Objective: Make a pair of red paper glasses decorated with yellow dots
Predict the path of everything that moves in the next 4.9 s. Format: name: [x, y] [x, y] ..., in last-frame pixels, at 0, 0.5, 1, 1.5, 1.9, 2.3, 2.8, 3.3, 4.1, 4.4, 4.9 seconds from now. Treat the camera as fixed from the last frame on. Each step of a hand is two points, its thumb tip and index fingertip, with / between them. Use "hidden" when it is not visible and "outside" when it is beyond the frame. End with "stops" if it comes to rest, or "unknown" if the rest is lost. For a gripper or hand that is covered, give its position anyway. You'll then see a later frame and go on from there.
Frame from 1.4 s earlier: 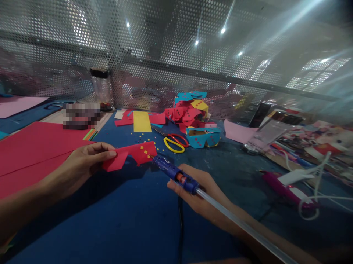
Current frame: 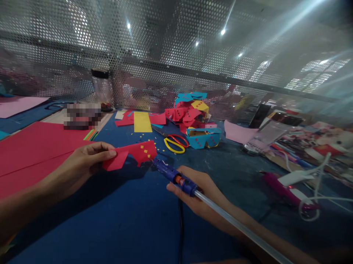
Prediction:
red paper glasses with yellow dots: [131, 152] [131, 152] [131, 151] [135, 157] [138, 159] [140, 160] [140, 156] stops
blue hot glue gun: [174, 176] [174, 176] [176, 177] [164, 177] [150, 177] [151, 182] stops
left hand: [119, 152]/[114, 156] [119, 152]/[113, 156] [120, 152]/[115, 155] [123, 156]/[119, 158] [123, 155]/[123, 156] [124, 156]/[125, 156] [125, 158]/[129, 155] [125, 160]/[126, 158] stops
right hand: [169, 185]/[182, 190] [168, 185]/[180, 188] [169, 185]/[181, 191] [157, 187]/[170, 193] [144, 187]/[158, 192] [147, 191]/[152, 188] [151, 189]/[153, 186] stops

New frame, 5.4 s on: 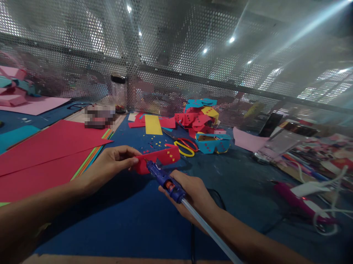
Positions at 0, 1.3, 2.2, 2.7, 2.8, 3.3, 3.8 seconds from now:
red paper glasses with yellow dots: [157, 157] [157, 156] [157, 157] [157, 155] [157, 155] [155, 152] [150, 147]
blue hot glue gun: [166, 182] [169, 176] [168, 178] [170, 177] [172, 174] [178, 168] [203, 154]
left hand: [142, 159]/[142, 158] [142, 158]/[141, 158] [142, 159]/[142, 158] [142, 157]/[141, 157] [142, 157]/[141, 157] [142, 156]/[140, 156] [136, 151]/[136, 151]
right hand: [165, 189]/[167, 186] [164, 183]/[174, 190] [162, 185]/[173, 190] [163, 185]/[177, 192] [162, 184]/[172, 190] [165, 179]/[169, 186] [188, 163]/[192, 169]

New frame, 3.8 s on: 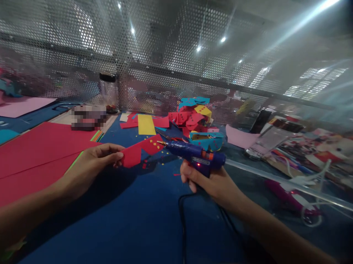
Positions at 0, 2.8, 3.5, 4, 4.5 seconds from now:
red paper glasses with yellow dots: [141, 149] hidden [142, 153] [145, 156] [146, 158]
blue hot glue gun: [194, 155] [193, 162] [164, 180] [159, 186] [159, 187]
right hand: [180, 165]/[184, 170] [183, 168]/[188, 174] [167, 185]/[169, 186] [163, 188]/[163, 190] [162, 188]/[162, 188]

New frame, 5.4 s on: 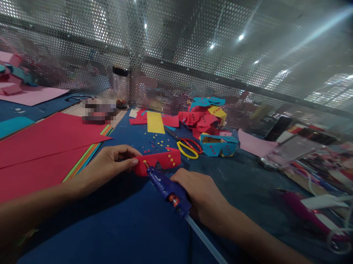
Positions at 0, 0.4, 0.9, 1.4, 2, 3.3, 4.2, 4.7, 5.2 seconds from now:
right hand: [172, 192]/[171, 191] [172, 193]/[171, 191] [171, 193]/[171, 191] [171, 192]/[171, 190] [174, 191]/[172, 192] [173, 191]/[175, 195] [174, 191]/[178, 197] [175, 192]/[180, 198] [177, 195]/[175, 192]

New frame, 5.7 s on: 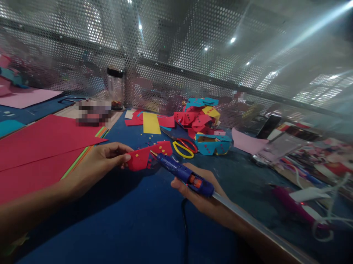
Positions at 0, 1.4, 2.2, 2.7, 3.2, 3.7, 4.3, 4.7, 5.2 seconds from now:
red paper glasses with yellow dots: [149, 153] [140, 143] [144, 144] [149, 151] stops
blue hot glue gun: [184, 174] [190, 173] [177, 180] [167, 186] [164, 186] [163, 186] [162, 185] [167, 187] [166, 186]
left hand: [134, 155]/[134, 155] [125, 149]/[124, 146] [130, 149]/[129, 149] [135, 153]/[135, 154] stops
right hand: [172, 181]/[181, 186] [185, 182]/[187, 183] unknown

